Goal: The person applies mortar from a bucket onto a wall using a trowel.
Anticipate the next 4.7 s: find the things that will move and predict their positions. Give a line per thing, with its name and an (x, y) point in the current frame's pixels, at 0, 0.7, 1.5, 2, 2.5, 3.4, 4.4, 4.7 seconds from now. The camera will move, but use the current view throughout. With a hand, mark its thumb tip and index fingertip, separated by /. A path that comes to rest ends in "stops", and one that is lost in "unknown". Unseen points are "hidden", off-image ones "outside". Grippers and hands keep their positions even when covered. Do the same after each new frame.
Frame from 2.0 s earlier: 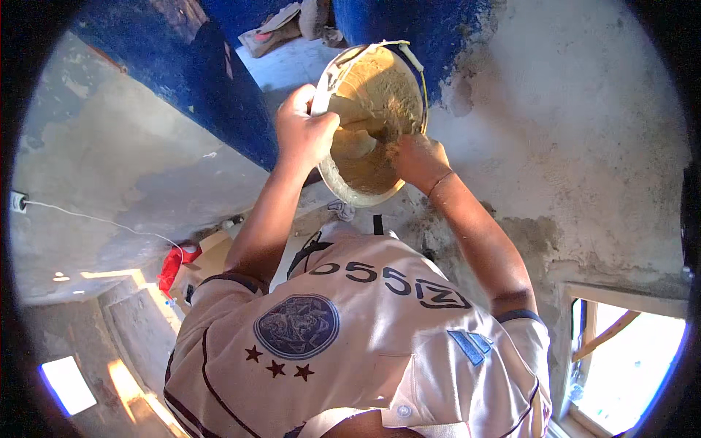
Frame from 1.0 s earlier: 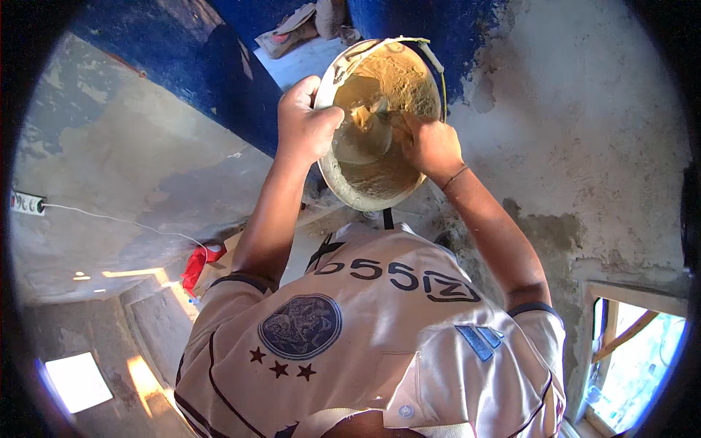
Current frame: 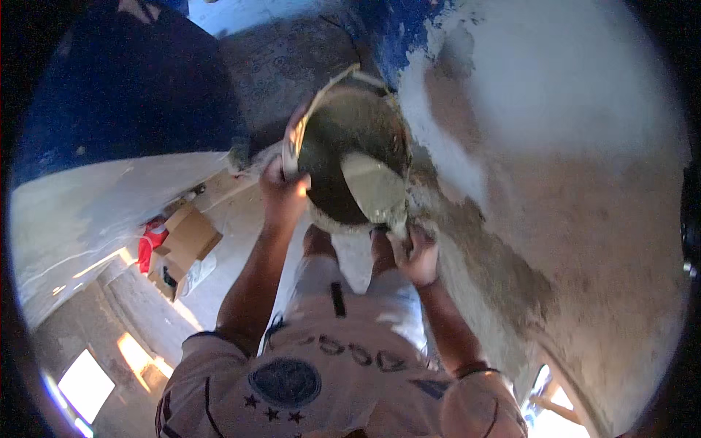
mortar bucket with handle: (348, 151) (350, 180) stops
metal masonry trowel: (380, 197) (416, 176) (439, 163) (436, 166) (428, 160) (435, 162) (435, 161) (450, 162)
left hand: (312, 172)/(308, 167) (334, 199)/(331, 192) (339, 196)/(337, 195) (338, 199)/(334, 197) (340, 196)/(338, 193) stops
right hand: (399, 239)/(411, 222) (410, 199)/(415, 197) (426, 190)/(426, 195) (415, 194)/(418, 195) (412, 180)/(418, 181) (421, 186)/(421, 190) (418, 185)/(420, 188) (424, 189)/(426, 190)

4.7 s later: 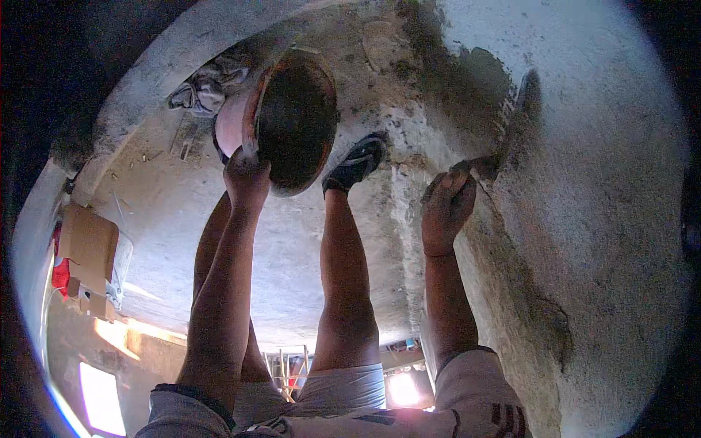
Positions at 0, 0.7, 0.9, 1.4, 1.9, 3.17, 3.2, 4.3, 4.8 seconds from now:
mortar bucket with handle: (282, 120) (281, 119) (283, 117) (283, 119) (283, 121) (260, 124) (257, 124) (223, 92) (216, 95)
metal masonry trowel: (513, 134) (529, 162) (445, 96) (474, 96) (361, 121) (278, 108) (281, 108) (455, 81) (489, 105)
left hand: (265, 159)/(256, 153) (265, 157)/(257, 148) (267, 154)/(260, 146) (267, 153)/(259, 149) (264, 150)/(256, 149) (220, 154)/(223, 146) (213, 155)/(215, 148) (158, 129)/(138, 130) (150, 138)/(129, 134)
right hand: (445, 172)/(446, 169) (460, 193)/(459, 186) (425, 148)/(427, 147) (434, 143)/(434, 147) (369, 161)/(373, 155) (316, 147)/(322, 126) (318, 148)/(325, 127) (422, 123)/(422, 126) (439, 148)/(442, 144)

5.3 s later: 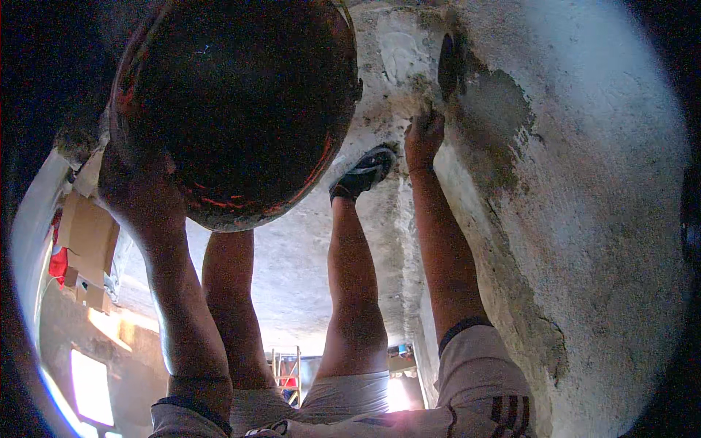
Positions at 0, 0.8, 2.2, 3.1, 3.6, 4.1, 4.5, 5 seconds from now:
mortar bucket with handle: (235, 106) (239, 114) (238, 117) (237, 119) (234, 121) (246, 115) (242, 110) (241, 106)
metal masonry trowel: (445, 74) (476, 101) (487, 113) (493, 111) (484, 111) (492, 117) (236, 113) (242, 105)
left hand: (165, 136)/(133, 125) (168, 135)/(148, 127) (169, 126)/(133, 95) (177, 138)/(143, 119) (174, 147)/(149, 141) (165, 148)/(152, 147) (183, 148)/(183, 132) (181, 146)/(181, 132)
right hand: (418, 111)/(422, 112) (442, 147)/(444, 144) (466, 164)/(464, 162) (443, 151)/(443, 152) (440, 150)/(438, 153) (422, 161)/(425, 165) (303, 139)/(304, 124) (296, 122)/(290, 88)

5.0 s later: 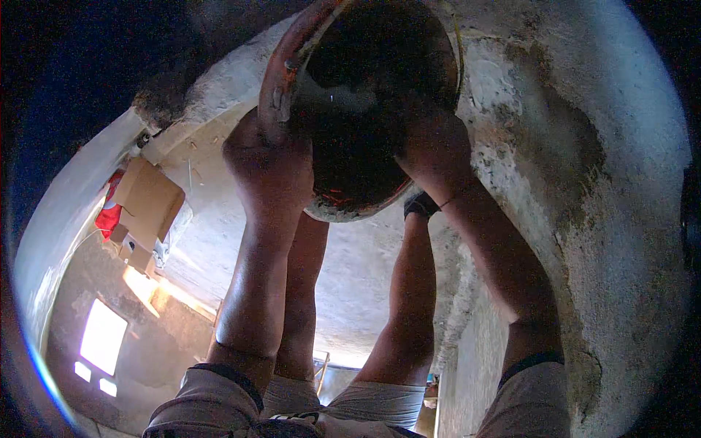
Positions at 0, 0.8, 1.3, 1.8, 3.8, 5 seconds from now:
metal masonry trowel: (348, 105) (436, 145) (513, 122) (549, 115) (535, 101) (552, 120)
left hand: (295, 128)/(295, 115) (275, 122)/(260, 115) (279, 123)/(259, 115) (287, 124)/(265, 116) (282, 127)/(267, 121) (290, 130)/(272, 122)
right hand: (397, 130)/(397, 97) (459, 195)/(475, 176) (495, 164)/(505, 157) (511, 151)/(518, 149) (503, 137)/(509, 138) (509, 159)/(516, 152)

